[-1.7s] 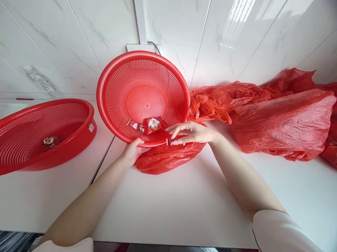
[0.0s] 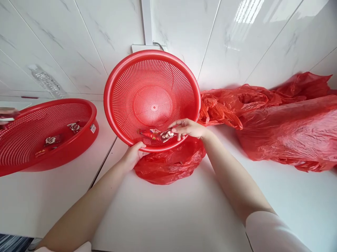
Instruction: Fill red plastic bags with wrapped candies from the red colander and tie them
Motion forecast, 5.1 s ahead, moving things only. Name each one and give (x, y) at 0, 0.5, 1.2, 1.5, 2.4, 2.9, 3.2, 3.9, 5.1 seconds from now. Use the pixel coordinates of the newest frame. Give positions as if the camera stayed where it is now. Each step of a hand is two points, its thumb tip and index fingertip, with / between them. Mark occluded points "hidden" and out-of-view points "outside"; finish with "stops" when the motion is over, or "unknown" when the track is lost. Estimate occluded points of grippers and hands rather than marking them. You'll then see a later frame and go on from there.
large red candy packet with colorful print: (153, 134) (153, 134) (160, 136) (164, 133) (177, 124) (177, 124) (177, 124) (176, 123) (168, 118)
dark red and white wrapped candy: (167, 135) (172, 133) (178, 163) stops
red candy with white round label: hidden hidden hidden hidden (162, 140) (164, 162) stops
small red and pink wrapped candy: (145, 134) (145, 134) (145, 134) (145, 134) (145, 134) (145, 134) (149, 141) (176, 156) (176, 156)
right hand: (172, 131)/(168, 129) (180, 131)/(176, 128) (164, 140)/(157, 138) (166, 132)/(163, 134) (164, 144)/(158, 142) (157, 139)/(153, 133) (152, 145)/(147, 138) (173, 138)/(174, 140) (171, 118)/(169, 116)

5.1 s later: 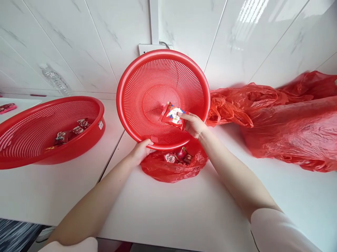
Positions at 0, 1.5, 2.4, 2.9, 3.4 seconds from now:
small round red colander: (163, 100) (157, 106) (155, 109) (144, 109) (144, 109)
large red colander: (53, 131) (53, 131) (53, 131) (53, 131) (38, 132)
red plastic bag: (174, 163) (174, 163) (174, 163) (181, 158) (181, 155)
large red candy packet with colorful print: (174, 115) (187, 156) stops
left hand: (154, 143)/(160, 139) (153, 138)/(161, 140) (152, 143)/(154, 140) (142, 156)/(133, 158) (104, 124)/(91, 117)
right hand: (177, 114)/(175, 113) (189, 139)/(183, 128) (190, 125)/(189, 113) (220, 145)/(226, 150) (209, 104)/(200, 101)

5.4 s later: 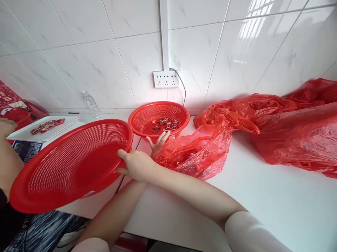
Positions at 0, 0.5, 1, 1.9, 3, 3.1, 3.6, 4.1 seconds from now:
large red colander: (75, 165) (84, 147) (89, 142) stops
red plastic bag: (195, 152) (195, 152) (195, 152) (201, 147) (203, 144) (202, 139) (204, 147) (213, 153)
right hand: (112, 171)/(121, 161) (110, 171)/(110, 141) (194, 142)/(186, 137) unknown

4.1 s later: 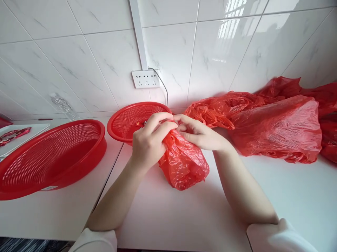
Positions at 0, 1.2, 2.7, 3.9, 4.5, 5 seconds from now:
red plastic bag: (182, 160) (201, 144) outside stops
red plastic bag: hidden hidden hidden (206, 115) (269, 81) (222, 128)
left hand: (168, 128)/(177, 127) (161, 125)/(160, 135) (149, 127)/(147, 126) (192, 140)/(192, 124) (191, 126)/(194, 117) (184, 112)/(195, 104)
right hand: (178, 134)/(168, 127) (234, 136)/(234, 138) (319, 101)/(318, 109) (203, 121)/(198, 112) (328, 71)/(312, 79) (225, 109)/(233, 120)

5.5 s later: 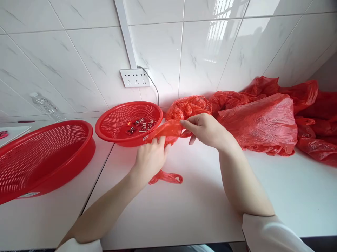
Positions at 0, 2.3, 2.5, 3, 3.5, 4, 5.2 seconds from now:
small round red colander: (129, 123) (129, 123) (129, 123) (129, 123) (129, 123) (129, 125) (145, 116)
red plastic bag: (167, 143) (159, 159) (158, 162) (154, 164) (156, 162) (155, 171) (155, 171)
left hand: (167, 145)/(161, 144) (139, 164)/(145, 163) (144, 164)/(152, 161) (150, 175)/(156, 156) (148, 171)/(147, 147) (129, 139)/(141, 142) (139, 154)/(137, 156)

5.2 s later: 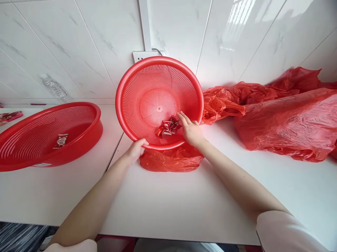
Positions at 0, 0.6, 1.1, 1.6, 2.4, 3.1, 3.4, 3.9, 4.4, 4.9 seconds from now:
small round red colander: (159, 104) (162, 105) (162, 105) (161, 106) (162, 106) (164, 104) (165, 104) (168, 103) (168, 103) (164, 106)
red and white candy packet: hidden (175, 127) (173, 130) (169, 128) (171, 130) (186, 172) stops
dark wrapped candy: hidden hidden hidden hidden hidden (168, 136) (168, 136) (169, 140) (173, 134) (168, 152)
left hand: (149, 144)/(147, 146) (151, 146)/(150, 149) (151, 146)/(151, 148) (151, 146)/(153, 148) (150, 146)/(151, 148) (152, 147)/(152, 150) (153, 147)/(152, 149) (154, 148)/(154, 150) (153, 147)/(154, 151) (150, 145)/(152, 148)
right hand: (185, 126)/(178, 114) (181, 125)/(179, 125) (173, 134)/(173, 128) (171, 131)/(170, 129) (173, 139)/(170, 138) (173, 140)/(166, 127) (170, 141)/(163, 126) (167, 145)/(162, 138) (173, 134)/(168, 134) (168, 143)/(165, 148)

